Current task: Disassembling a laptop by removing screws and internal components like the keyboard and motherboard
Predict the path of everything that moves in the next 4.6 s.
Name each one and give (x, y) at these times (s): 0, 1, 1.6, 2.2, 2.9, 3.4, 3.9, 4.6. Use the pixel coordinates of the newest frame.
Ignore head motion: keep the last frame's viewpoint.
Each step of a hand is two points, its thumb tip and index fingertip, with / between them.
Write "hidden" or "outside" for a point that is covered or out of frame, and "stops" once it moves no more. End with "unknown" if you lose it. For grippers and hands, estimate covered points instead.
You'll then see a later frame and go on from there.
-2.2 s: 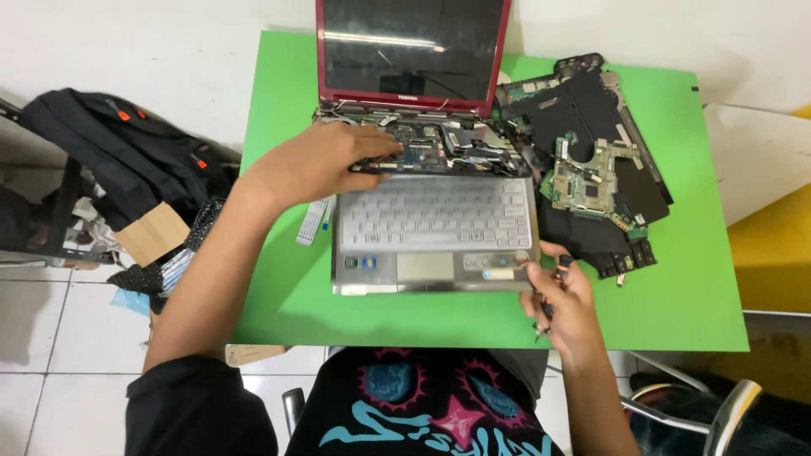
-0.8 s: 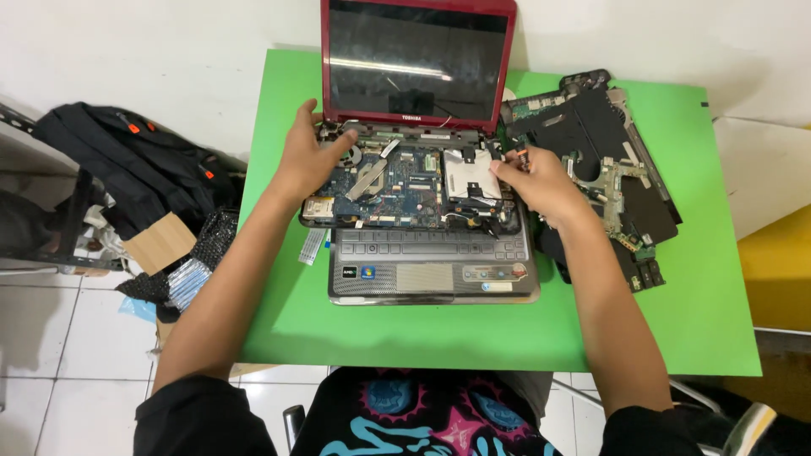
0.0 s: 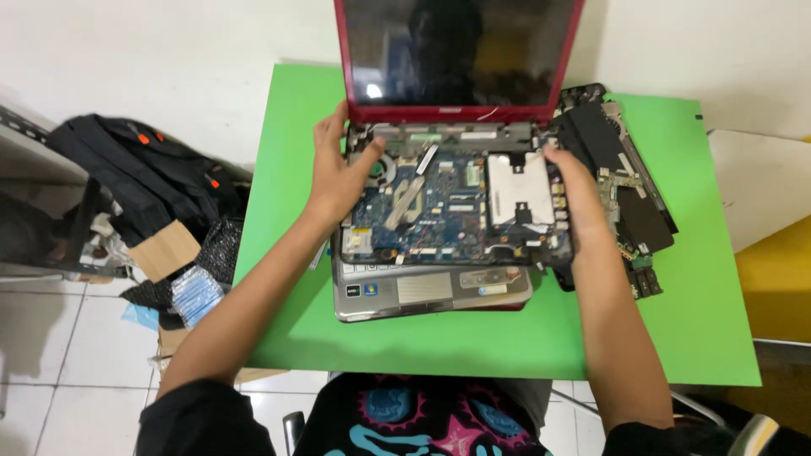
red Toshiba laptop with exposed motherboard: (450, 132) (438, 144) (438, 147) (451, 153) (442, 150) (467, 131) (481, 157) (435, 193)
silver keyboard and palmrest assembly: (431, 276) (431, 276) (431, 276) (431, 276) (419, 262) (405, 256) (352, 124) (327, 95)
silver laptop hard drive: (518, 189) (518, 184) (520, 191) (617, 192) (613, 193) stops
orange and black screwdriver: hidden (558, 168) (585, 186) (685, 208) (550, 96) (598, 70) (653, 125) (556, 164)
left hand: (382, 146)/(347, 104) (364, 157)/(345, 114) (376, 153)/(382, 124) (392, 195)/(396, 163) (456, 330)/(466, 314) (413, 283)/(462, 270) (416, 173)/(446, 136) (322, 143)/(341, 118)
right hand: (522, 152)/(515, 156) (532, 157)/(531, 164) (551, 166)/(553, 191) (650, 197)/(651, 202) (520, 97)/(537, 107) (564, 55)/(581, 79) (618, 98)/(617, 120) (531, 147)/(534, 164)

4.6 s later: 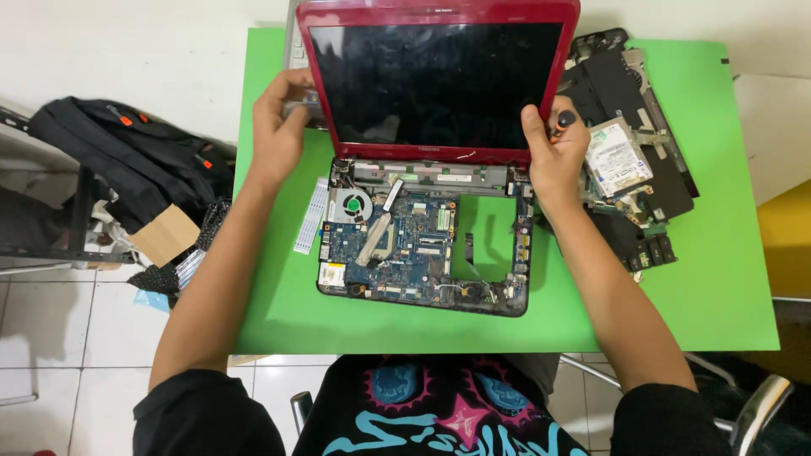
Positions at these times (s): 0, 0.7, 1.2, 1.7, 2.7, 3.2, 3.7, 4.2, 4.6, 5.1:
red Toshiba laptop with exposed motherboard: (428, 165) (411, 165) stops
silver keyboard and palmrest assembly: (300, 61) (297, 101) stops
orange and black screwdriver: (560, 125) (536, 130) (575, 136) (570, 142) (533, 134) (523, 137) (520, 133) (518, 132) (520, 130) (529, 122)
left hand: (300, 116)/(318, 87) (315, 99)/(314, 91) (326, 110)/(277, 62) (456, 212)/(469, 178) (453, 193)/(473, 178) (459, 193)/(471, 176) (492, 139)/(519, 109) (498, 160)/(517, 102) (502, 161)/(503, 135) (511, 150)/(530, 129)
right hand: (532, 108)/(535, 127) (496, 122)/(513, 100) (556, 118)/(547, 120) (589, 112)/(559, 122) (520, 142)/(525, 129) (508, 146)/(520, 134) (509, 143)/(515, 135) (509, 144)/(515, 113) (519, 141)/(533, 102) (522, 133)/(544, 102)

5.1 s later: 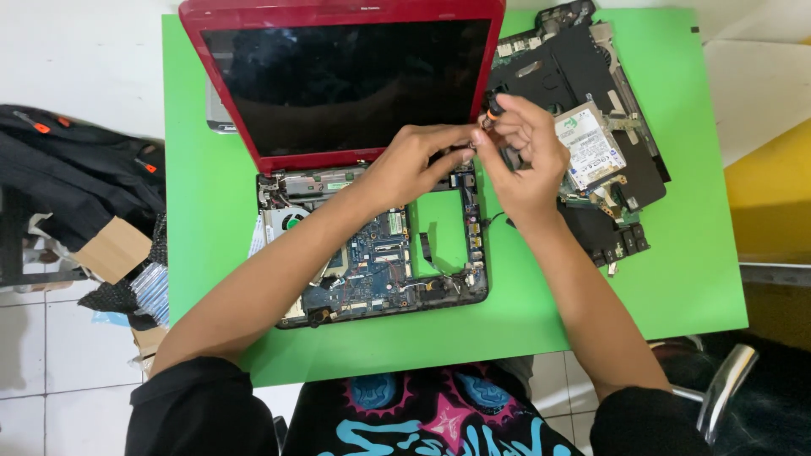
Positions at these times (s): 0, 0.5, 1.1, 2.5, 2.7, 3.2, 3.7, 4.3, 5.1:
left hand: (472, 150)/(491, 126) (470, 157)/(466, 141) (473, 153)/(481, 139) (482, 154)/(463, 144) (477, 154)/(480, 129) (482, 158)/(467, 143) (481, 160)/(463, 156) (475, 152)/(489, 135) (484, 154)/(469, 147)
right hand: (482, 131)/(504, 97) (462, 128)/(488, 107) (481, 120)/(509, 101) (476, 118)/(494, 102) (481, 115)/(491, 99) (476, 121)/(490, 109) (472, 128)/(486, 113) (489, 117)/(495, 102) (481, 121)/(503, 108)

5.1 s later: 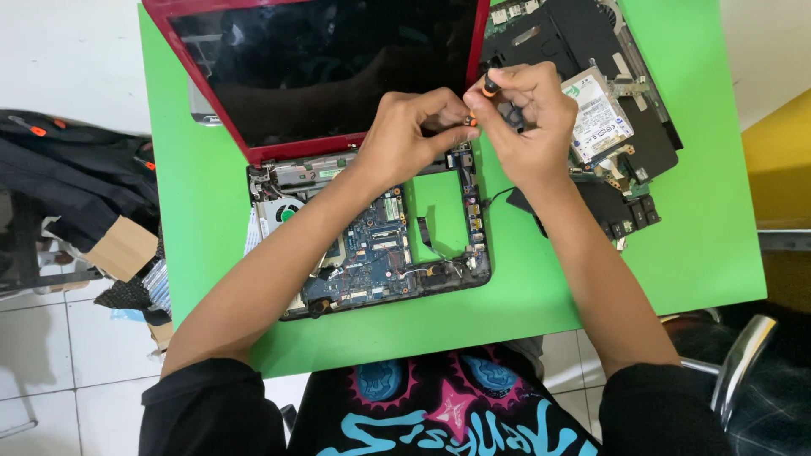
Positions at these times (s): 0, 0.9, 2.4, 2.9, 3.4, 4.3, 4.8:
orange and black screwdriver: (482, 100) (479, 105) (484, 102) (542, 83) (537, 85) (520, 94) (515, 92)
left hand: (478, 132)/(462, 126) (475, 136)/(467, 109) (460, 114)/(469, 94) (470, 133)/(476, 118) (463, 121)/(478, 99) (465, 128)/(478, 116) (466, 134)/(476, 119)
right hand: (473, 97)/(495, 81) (473, 106)/(493, 80) (486, 107)/(499, 69) (568, 78)/(609, 50) (571, 73)/(607, 47) (543, 84)/(576, 55) (541, 83)/(569, 51)

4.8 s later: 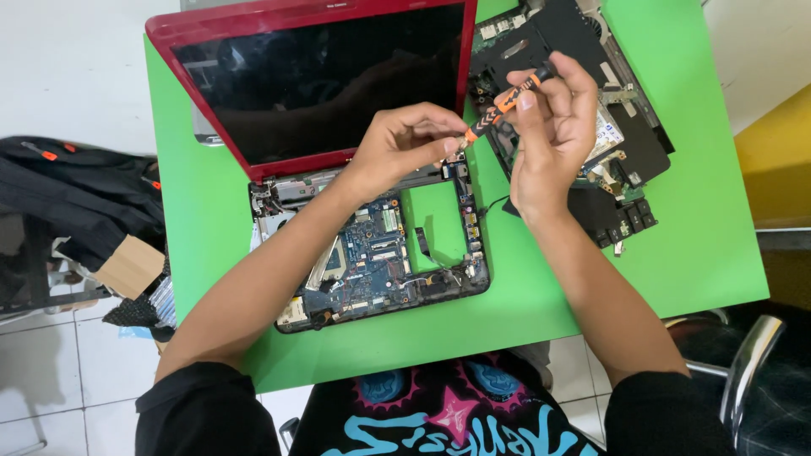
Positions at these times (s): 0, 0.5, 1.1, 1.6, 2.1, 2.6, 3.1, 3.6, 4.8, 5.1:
orange and black screwdriver: (503, 104) (507, 101) (501, 123) (408, 191) (405, 189) (407, 198) (264, 137) (247, 147) (243, 162) (247, 170)
left hand: (458, 146)/(466, 130) (445, 117)/(457, 108) (319, 11)/(283, 2) (307, 27)/outside (312, 21)/(263, 3) (221, 144)/(225, 135) (260, 226)/(247, 198) (257, 232)/(256, 209) (253, 232)/(253, 216) (253, 234)/(255, 216)
right hand: (527, 95)/(553, 63) (514, 94)/(544, 52) (511, 99)/(498, 113) (397, 203)/(420, 217) (396, 200)/(418, 216) (394, 178)/(399, 201) (258, 142)/(252, 135) (241, 155)/(237, 137) (236, 169)/(234, 155) (241, 177)/(233, 162)

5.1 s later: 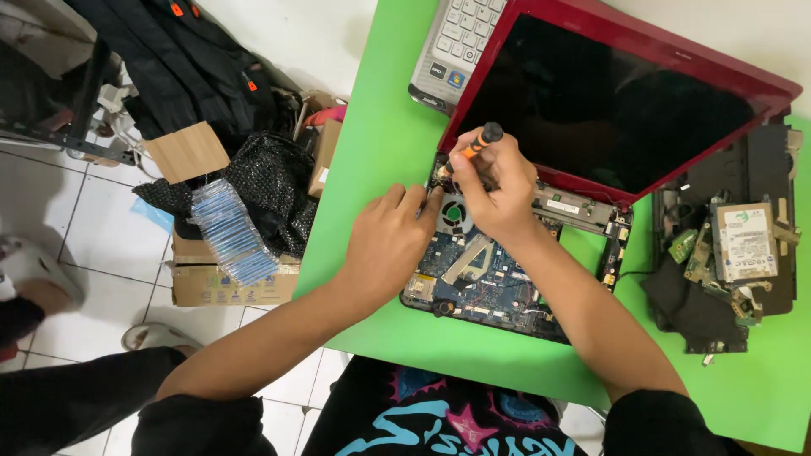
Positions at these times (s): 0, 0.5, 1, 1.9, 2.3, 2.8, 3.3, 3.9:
orange and black screwdriver: (470, 151) (467, 153) (447, 165) (438, 151) (457, 175) (476, 171) (466, 169) (461, 161)
left hand: (426, 208)/(439, 192) (423, 203)/(438, 190) (424, 206)/(438, 195) (381, 141)/(443, 93) (440, 189)/(477, 152) (452, 195)/(458, 169) (453, 194)/(444, 177) (450, 188)/(442, 172)
right hand: (459, 154)/(463, 138) (453, 160)/(458, 146) (430, 167)/(447, 157) (414, 174)/(459, 122) (441, 177)/(462, 146) (465, 173)/(484, 144) (452, 172)/(470, 157) (449, 164)/(466, 147)

